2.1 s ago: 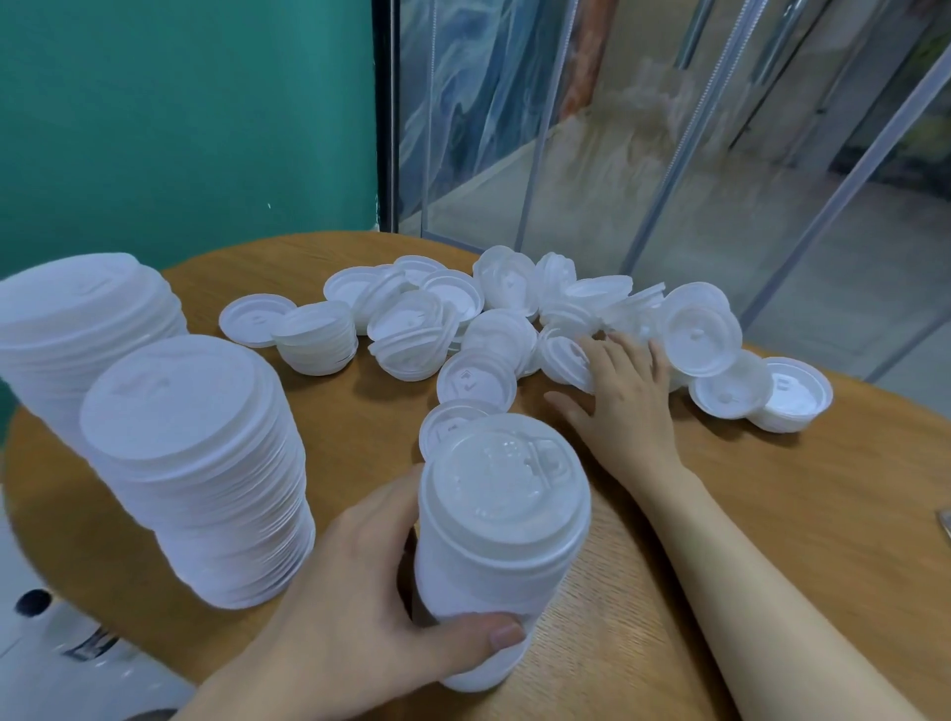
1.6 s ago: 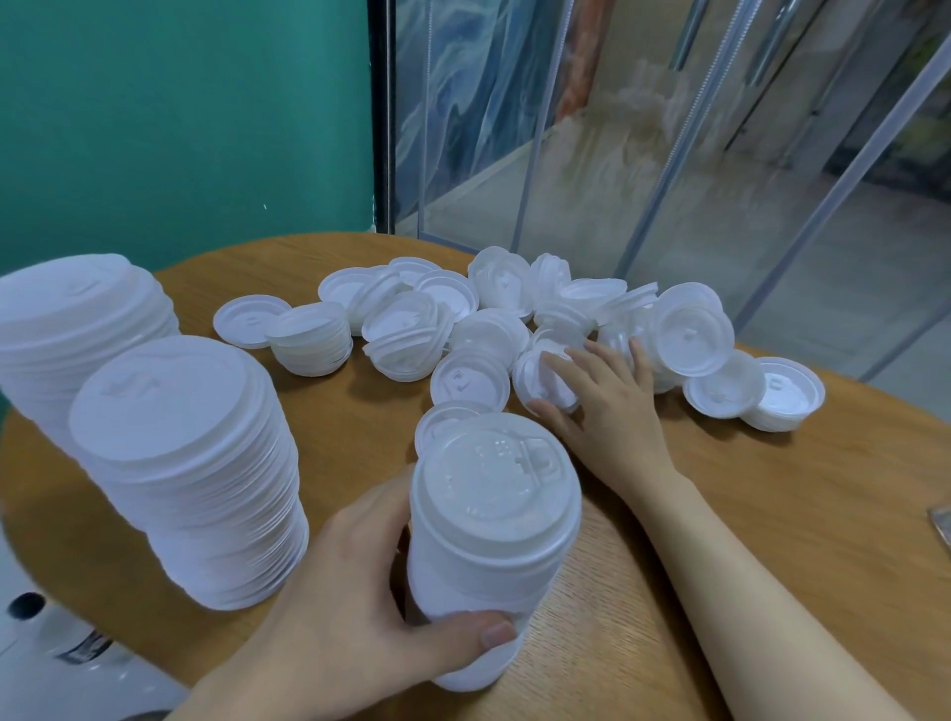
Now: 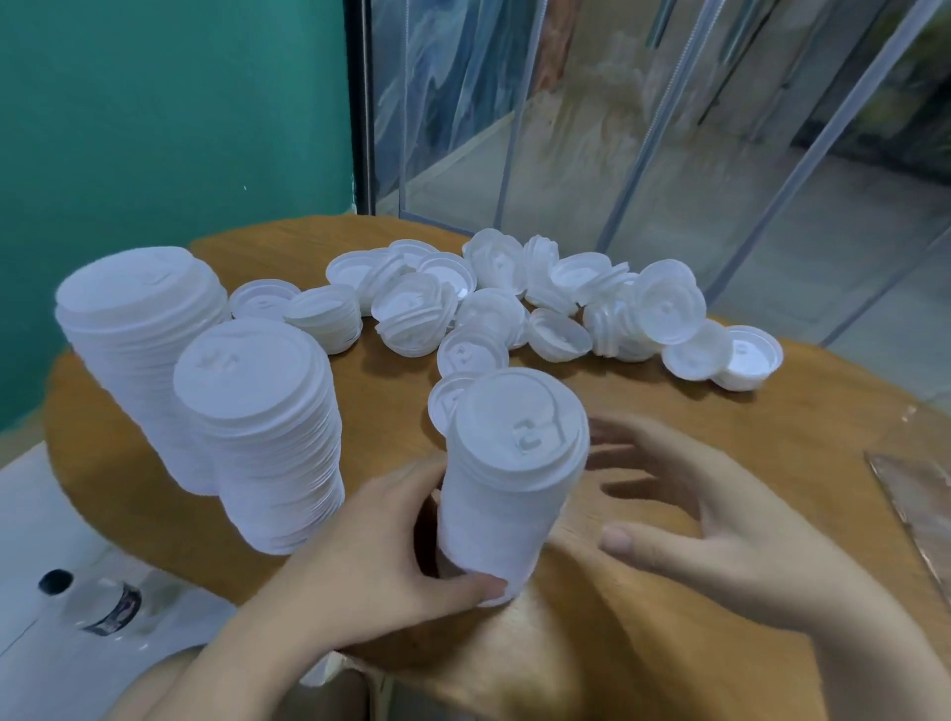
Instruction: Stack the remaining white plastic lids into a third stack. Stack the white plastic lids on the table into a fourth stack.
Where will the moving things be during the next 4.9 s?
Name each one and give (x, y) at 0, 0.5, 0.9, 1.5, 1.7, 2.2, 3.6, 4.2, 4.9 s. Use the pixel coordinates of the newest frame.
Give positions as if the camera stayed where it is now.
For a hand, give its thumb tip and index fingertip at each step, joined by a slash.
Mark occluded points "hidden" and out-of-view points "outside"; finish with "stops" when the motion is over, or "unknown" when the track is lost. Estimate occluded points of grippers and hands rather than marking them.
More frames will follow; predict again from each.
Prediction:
tall stack of white lids: (505, 488) (609, 507) (810, 526) (834, 540) stops
white plastic lid: (517, 421) (631, 433) (843, 457) outside outside outside hidden hidden hidden
white plastic lid: (453, 401) (453, 401) (453, 401) (453, 401) (453, 401) (463, 408) (508, 511) (508, 511) (505, 496)
white plastic lid: (471, 354) (471, 354) (471, 354) (471, 354) (471, 354) (471, 354) (498, 408) (499, 459) (506, 478)
left hand: (506, 591)/(497, 489) (583, 614)/(581, 510) (785, 629)/(762, 556) (729, 588)/(695, 500) (561, 556)/(532, 493) (485, 444)/(470, 398) (517, 418)/(474, 365) (528, 489)/(497, 428) (529, 532)/(509, 432)
right hand: (599, 563)/(569, 438) (594, 616)/(606, 550) (772, 622)/(793, 553) (907, 691)/(910, 639) (801, 714)/(797, 691) (566, 470)/(561, 449) (568, 446)/(562, 438) (567, 445)/(562, 438) (569, 392)/(577, 367)

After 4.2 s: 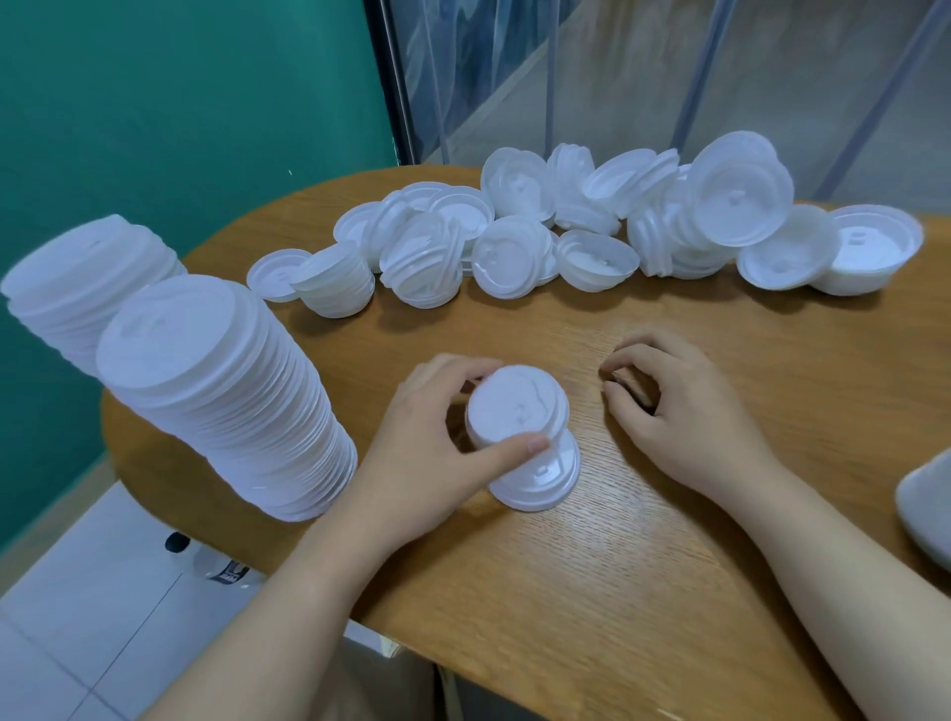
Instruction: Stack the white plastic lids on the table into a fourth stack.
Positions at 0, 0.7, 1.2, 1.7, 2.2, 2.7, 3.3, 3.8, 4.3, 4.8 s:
white plastic lid: (535, 473) (528, 450) hidden hidden hidden hidden hidden hidden hidden hidden
white plastic lid: (517, 409) (528, 430) (543, 381) (584, 406) (580, 408) (571, 411) hidden hidden hidden hidden
white plastic lid: (596, 257) (596, 257) (582, 242) (670, 336) (690, 393) (640, 380) (580, 407) (575, 407) stops
white plastic lid: hidden hidden hidden (610, 290) (610, 290) (610, 290) (610, 290) (613, 289) (637, 313) (656, 372)
left hand: (543, 441)/(512, 374) (556, 490)/(529, 376) (574, 435)/(538, 339) (615, 461)/(593, 356) (594, 463)/(572, 353) (580, 461)/(563, 379) (581, 469)/(567, 380) (588, 456)/(572, 376) stops
right hand: (608, 386)/(603, 378) (611, 325)/(620, 293) (612, 270)/(613, 245) (707, 360)/(697, 369) (666, 423)/(718, 349) (620, 423)/(642, 363) (565, 441)/(585, 371) (625, 345)/(627, 316) (635, 323)/(650, 321) (635, 402)/(670, 339)

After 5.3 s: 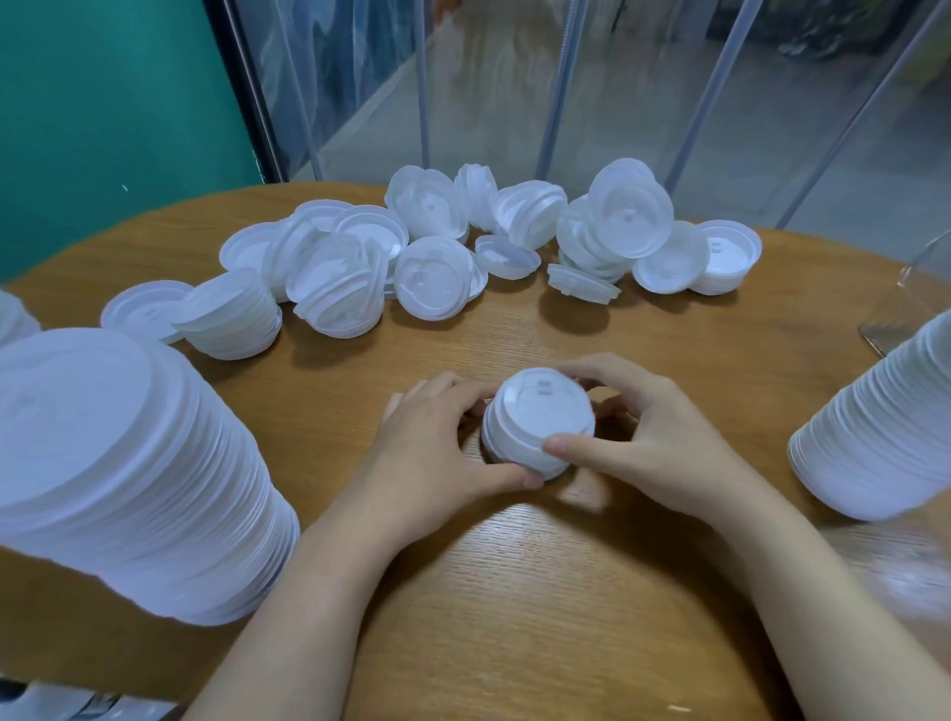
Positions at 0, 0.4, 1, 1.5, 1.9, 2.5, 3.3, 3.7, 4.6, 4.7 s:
white plastic lid: (582, 284) (582, 284) (582, 284) (618, 303) (626, 347) (626, 344) (549, 405) (533, 402) stops
white plastic lid: (632, 217) (632, 217) (632, 217) (632, 217) (632, 217) (632, 217) (632, 217) (633, 219) (623, 331) (623, 339)
white plastic lid: hidden hidden hidden hidden hidden hidden hidden (630, 213) (615, 328) (616, 336)
left hand: (548, 480)/(519, 388) (551, 486)/(521, 390) (551, 478)/(523, 384) (555, 481)/(529, 384) (556, 476)/(528, 383) (556, 475)/(527, 380) (550, 479)/(522, 387) (561, 493)/(531, 369) (565, 484)/(542, 381) (567, 481)/(541, 378)
right hand: (546, 448)/(543, 376) (536, 460)/(537, 385) (598, 315)/(616, 277) (628, 305)/(633, 293) (656, 337)/(636, 322) (581, 373)/(613, 327) (527, 470)/(529, 371) (611, 266)/(657, 198) (591, 370)/(624, 294) (589, 375)/(627, 298)

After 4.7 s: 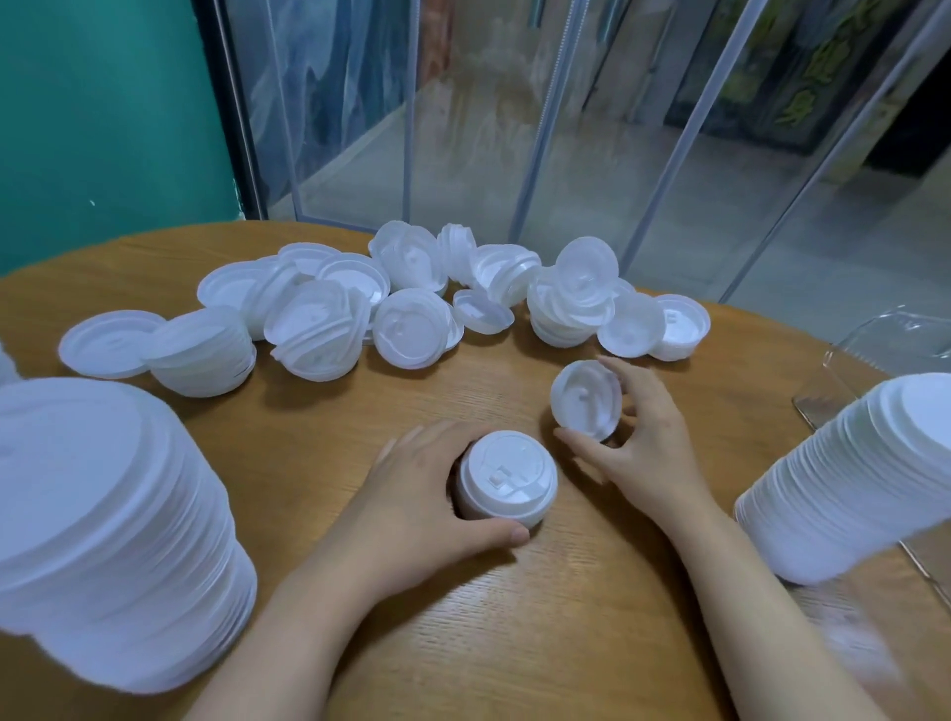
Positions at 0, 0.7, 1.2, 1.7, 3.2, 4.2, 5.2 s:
white plastic lid: (588, 400) (600, 380) (595, 417) (588, 422) (516, 470) stops
white plastic lid: (582, 400) (552, 413) (552, 413) (552, 413) (552, 413) (588, 411) (587, 388)
right hand: (556, 433)/(593, 362) (573, 424)/(612, 337) (580, 449)/(600, 396) (566, 457)/(587, 393) (515, 514)/(513, 427) (609, 388)/(603, 385) (568, 416)/(592, 373)

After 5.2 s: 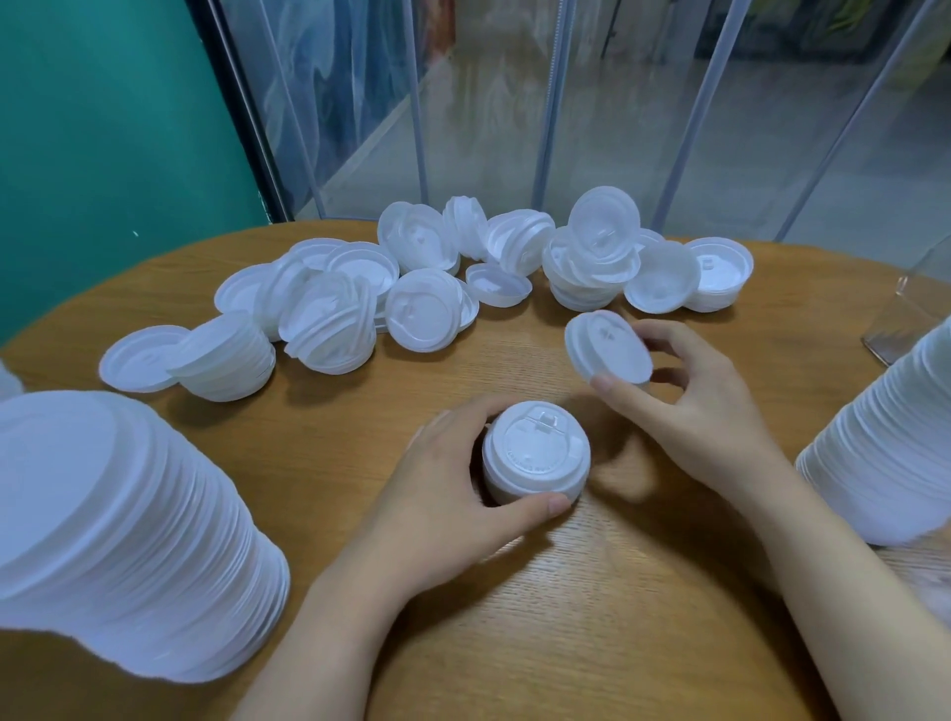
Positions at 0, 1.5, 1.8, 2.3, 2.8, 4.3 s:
white plastic lid: (608, 349) (533, 442) (528, 443) (526, 442) (480, 441) hidden
white plastic lid: (603, 221) (603, 221) (599, 211) (599, 209) (564, 375) (488, 448)
left hand: (564, 506)/(534, 409) (559, 511)/(537, 401) (559, 509)/(518, 388) (561, 506)/(528, 399) (517, 491)/(473, 402) (522, 514)/(482, 410)
right hand: (589, 382)/(615, 333) (601, 265)/(647, 235) (558, 217)/(634, 210) (560, 224)/(613, 201) (543, 404)/(573, 339) (489, 484)/(484, 400)

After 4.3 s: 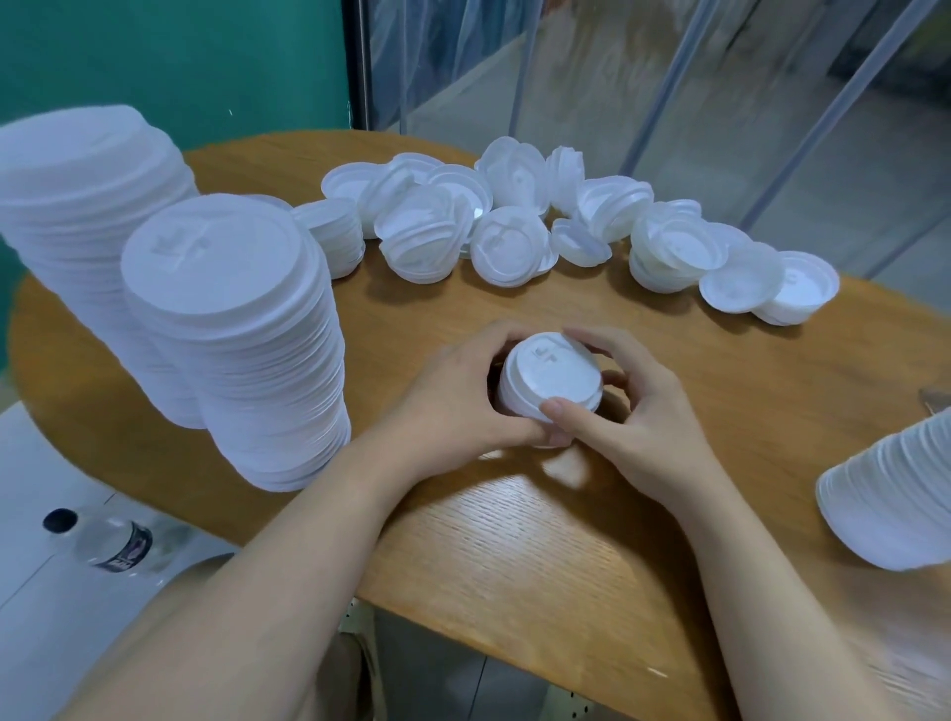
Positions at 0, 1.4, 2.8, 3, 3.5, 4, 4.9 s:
white plastic lid: (508, 245) (550, 223) (551, 369) (554, 370) (554, 371) hidden hidden
white plastic lid: hidden (503, 241) (503, 241) (503, 241) (512, 236) (562, 337) (538, 358)
right hand: (548, 404)/(557, 334) (535, 251)/(570, 207) (559, 290)/(571, 258) (506, 288)/(532, 220) (506, 270)/(531, 208) (569, 387)/(582, 312) (538, 389)/(559, 332)

